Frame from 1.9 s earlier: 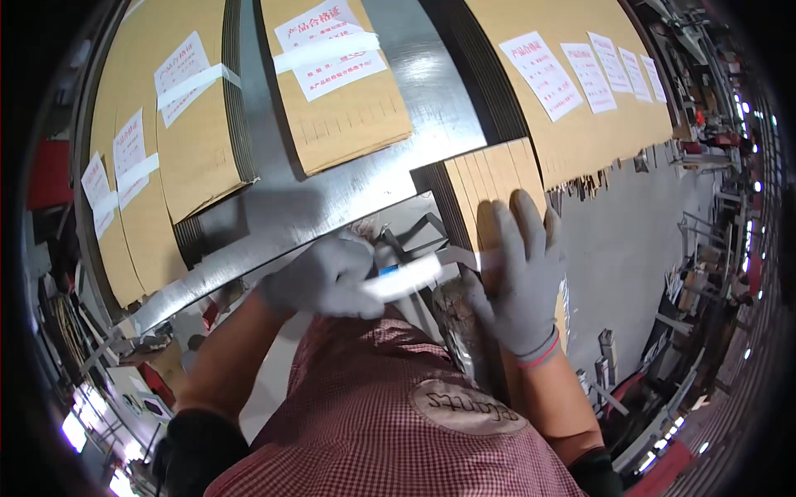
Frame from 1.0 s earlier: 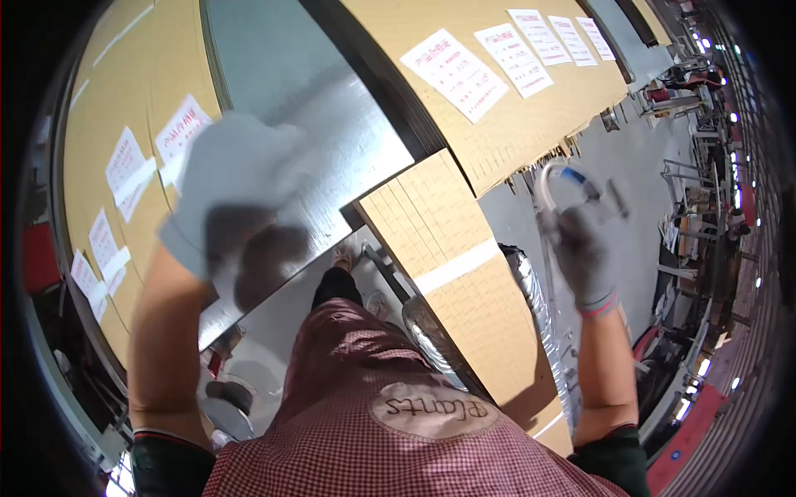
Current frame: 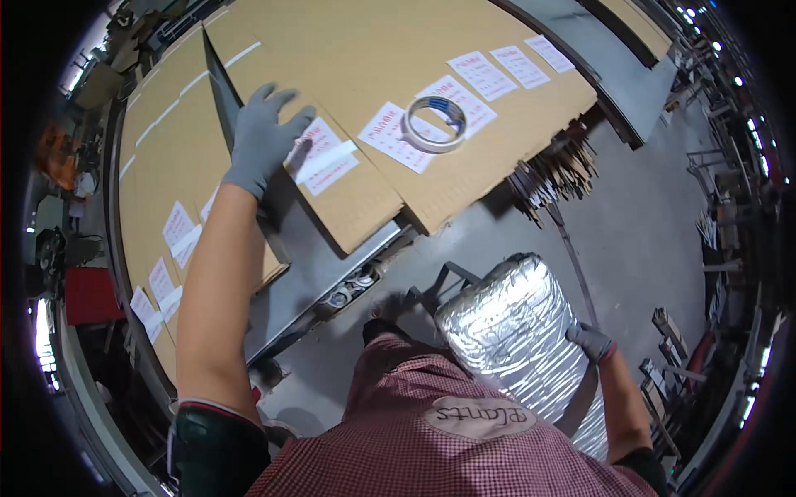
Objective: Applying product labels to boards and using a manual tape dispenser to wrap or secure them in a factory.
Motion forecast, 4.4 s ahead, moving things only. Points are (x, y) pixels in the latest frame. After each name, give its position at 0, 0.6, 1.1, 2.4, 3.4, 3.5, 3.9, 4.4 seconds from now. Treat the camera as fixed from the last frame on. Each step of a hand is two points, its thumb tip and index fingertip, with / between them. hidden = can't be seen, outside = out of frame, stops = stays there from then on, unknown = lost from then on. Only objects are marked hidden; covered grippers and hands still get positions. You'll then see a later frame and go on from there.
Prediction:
white tape roll: (434, 124) (422, 194) (494, 326) (373, 188) (374, 182) (374, 181) (374, 187) (462, 272)
long labeled cardboard bundle: (336, 81) (354, 96) (423, 183) (321, 92) (323, 89) (323, 91) (331, 93) (382, 151)
left hand: (312, 108)/(297, 93) (406, 176)/(405, 171) (479, 299)/(472, 288) (362, 163)/(370, 148) (375, 159)/(371, 142) (375, 159)/(370, 141) (384, 164)/(374, 129) (440, 247)/(436, 231)
right hand: (567, 335)/(556, 326) (450, 215)/(441, 205) (547, 308)/(525, 289) (413, 211)/(414, 211) (414, 208)/(412, 211) (416, 206)/(414, 209) (432, 206)/(431, 203) (500, 286)/(493, 268)

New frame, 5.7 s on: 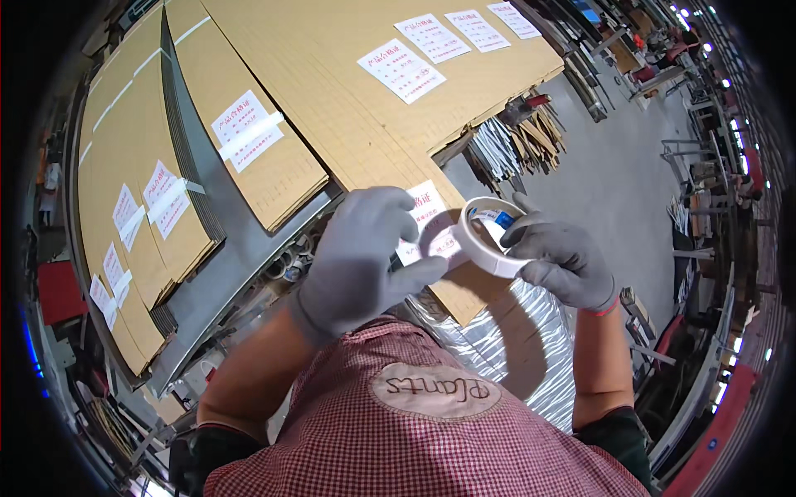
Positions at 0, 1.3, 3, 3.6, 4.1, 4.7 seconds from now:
white tape roll: (495, 236) (385, 302) (359, 279) (500, 187) (463, 245) hidden
long labeled cardboard bundle: (342, 137) (358, 161) (377, 187) (390, 207) (437, 247) (432, 262)
left hand: (432, 279)/(420, 239) (371, 320)/(346, 299) (359, 294)/(347, 279) (435, 250)/(456, 199) (443, 316)/(423, 305) (382, 270)/(385, 257)
right hand: (522, 275)/(516, 261) (414, 250)/(421, 199) (391, 267)/(399, 198) (471, 211)/(480, 211) (469, 286)/(460, 273) (401, 251)/(403, 184)

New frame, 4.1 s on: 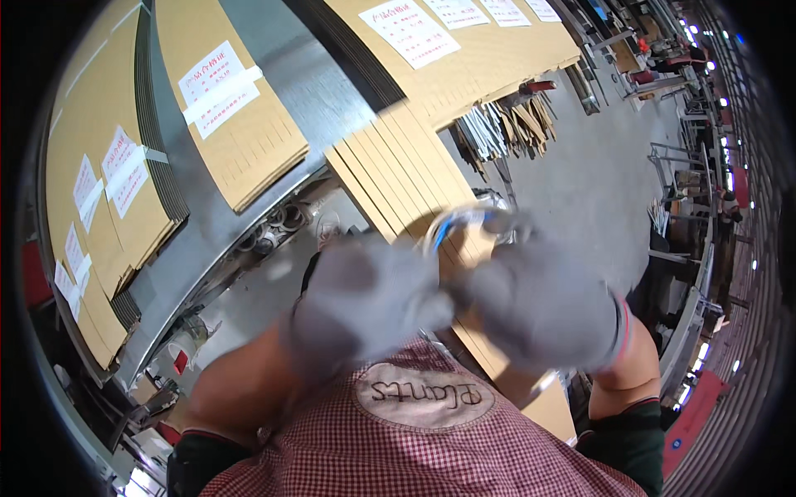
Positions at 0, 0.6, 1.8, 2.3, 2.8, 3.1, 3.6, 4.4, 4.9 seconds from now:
white tape roll: (464, 241) hidden (497, 43) (420, 28) (420, 28) (420, 28) (393, 109) (491, 255) (531, 239)
long labeled cardboard bundle: (442, 248) (433, 264) (464, 253) (333, 133) outside stops
long labeled cardboard bundle: (396, 22) (396, 22) (396, 22) (396, 22) (396, 22) (396, 22) outside (422, 54) (468, 58)
left hand: (442, 325)/(420, 313) (362, 255)/(366, 240) (386, 255)/(421, 224) (233, 43)/(233, 23) (279, 36)/(271, 22) (389, 18)/outside (393, 68)/(385, 62) (496, 209)/(487, 197) (522, 254)/(492, 263)
right hand: (477, 297)/(468, 282) (392, 243)/(402, 166) (509, 99)/(519, 71) (521, 397)/(507, 364) (526, 273)/(519, 258) (549, 247)/(532, 241) (448, 102)/(418, 98) (542, 238)/(514, 224) (572, 294)/(559, 276)

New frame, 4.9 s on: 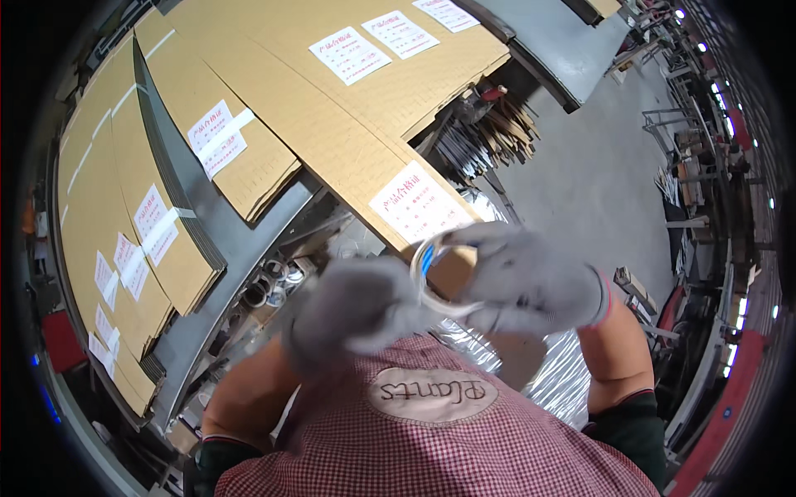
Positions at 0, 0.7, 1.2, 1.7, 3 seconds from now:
white tape roll: (450, 273) (356, 273) (479, 205) (476, 188) (493, 167)
long labeled cardboard bundle: (330, 130) (317, 147) (313, 144) (363, 190) (356, 192)
left hand: (418, 297)/(402, 306) (344, 281)/(346, 260) (439, 241)/(433, 204) (466, 275)/(459, 262) (411, 244)/(439, 195)
right hand: (477, 329)/(464, 311) (386, 252)/(378, 195) (468, 214)/(471, 209) (485, 208)/(464, 198) (459, 194)/(473, 194)

